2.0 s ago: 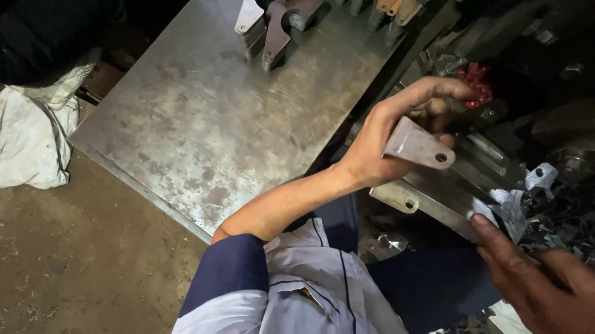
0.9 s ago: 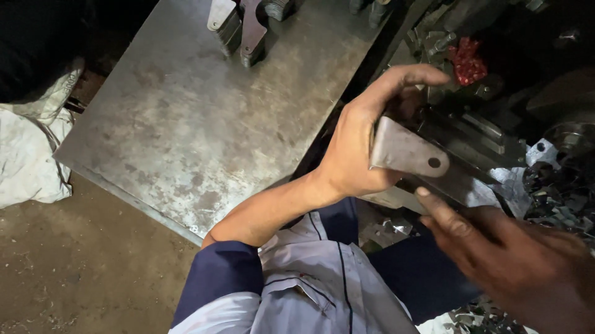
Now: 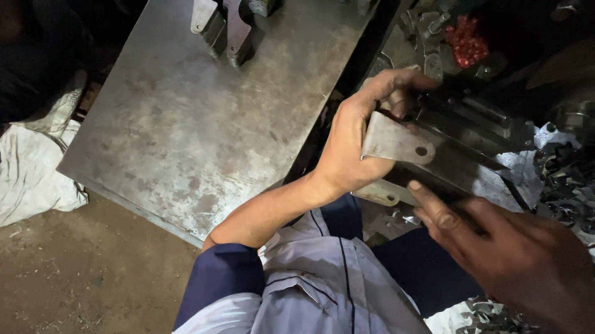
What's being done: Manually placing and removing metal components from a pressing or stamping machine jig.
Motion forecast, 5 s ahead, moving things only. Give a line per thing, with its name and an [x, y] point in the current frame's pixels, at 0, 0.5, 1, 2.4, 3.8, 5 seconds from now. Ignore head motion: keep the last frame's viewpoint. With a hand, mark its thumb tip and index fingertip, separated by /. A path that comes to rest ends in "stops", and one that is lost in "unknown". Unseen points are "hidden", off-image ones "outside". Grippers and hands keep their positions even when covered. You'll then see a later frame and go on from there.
bent metal bracket with holes: [392, 140] [390, 131] [390, 131] [390, 128] [382, 75] [411, 95]
steel ruler: [402, 194] [401, 188] [400, 187] [399, 186] [412, 156] [431, 159]
left hand: [416, 145]/[422, 85] [404, 134]/[418, 89] [408, 132]/[417, 85] [411, 130]/[414, 85] [358, 108]/[401, 46] [374, 127]/[406, 126]
right hand: [436, 243]/[415, 197] [443, 230]/[421, 197] [435, 237]/[412, 194] [445, 230]/[421, 195] [464, 166]/[472, 140] [450, 193]/[461, 160]

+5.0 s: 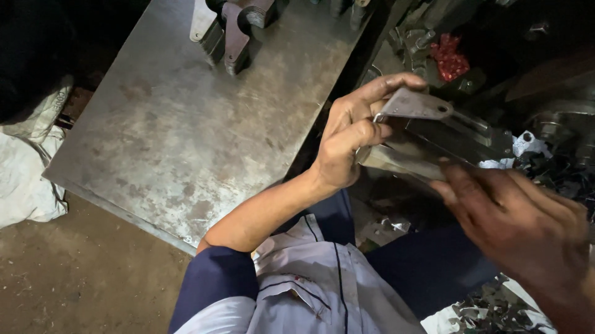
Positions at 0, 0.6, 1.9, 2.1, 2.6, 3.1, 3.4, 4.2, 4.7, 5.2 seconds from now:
bent metal bracket with holes: [405, 107] [401, 110] [402, 113] [402, 115] [404, 116] [405, 116] [403, 115] [404, 117] stops
steel ruler: [423, 168] [417, 171] [412, 172] stops
left hand: [371, 136]/[400, 135] [373, 135]/[408, 89] [376, 140]/[410, 98] [378, 141]/[412, 96] [378, 143]/[412, 98] [380, 142]/[417, 99] [377, 142]/[412, 99] [376, 144]/[412, 101] [382, 145]/[417, 99] [380, 147]/[418, 99]
right hand: [442, 200]/[451, 168] [434, 200]/[443, 167] [430, 203]/[442, 175] [430, 205]/[443, 173] [430, 206]/[442, 173] [428, 207]/[437, 175] stops

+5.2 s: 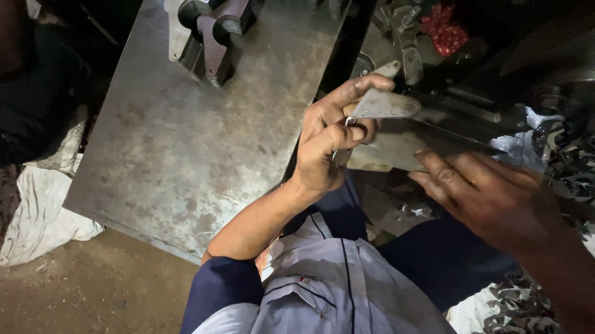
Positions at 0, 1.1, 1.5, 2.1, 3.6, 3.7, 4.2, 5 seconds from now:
bent metal bracket with holes: [377, 108] [375, 110] [376, 111] [374, 110] [374, 116] [374, 117] [377, 119] [376, 133]
steel ruler: [403, 161] [403, 161] [403, 162] [402, 161] [401, 163] [402, 163] [402, 165] [405, 174]
left hand: [351, 140]/[387, 82] [350, 143]/[384, 86] [352, 143]/[386, 86] [350, 143]/[384, 87] [346, 152]/[382, 95] [346, 154]/[382, 101] [346, 156]/[382, 96] [351, 168]/[383, 103]

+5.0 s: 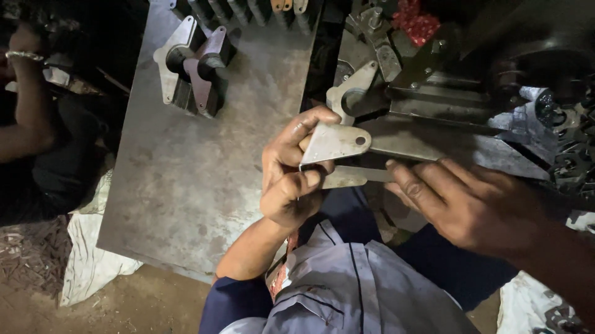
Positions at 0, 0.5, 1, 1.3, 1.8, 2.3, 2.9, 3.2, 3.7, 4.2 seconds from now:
bent metal bracket with holes: [329, 145] [307, 132] [272, 212] hidden hidden hidden hidden hidden hidden hidden
steel ruler: [377, 174] [389, 163] [377, 183] [383, 202] [289, 250] [203, 295] [183, 321] [173, 317] [179, 278] [178, 265]
left hand: [308, 182]/[333, 115] [286, 165]/[301, 116] [264, 218]/[265, 194] [434, 187]/[431, 152] [375, 216]/[377, 187] outside outside outside [189, 293]/[204, 291] [183, 281]/[195, 282]
right hand: [403, 199]/[392, 163] [433, 168]/[438, 150] [385, 199]/[383, 192] [394, 214]/[398, 196] [381, 220]/[381, 207] [271, 253]/[258, 246] [319, 215]/[315, 210] [318, 221]/[313, 217] [323, 222]/[318, 216] [328, 221]/[325, 216]

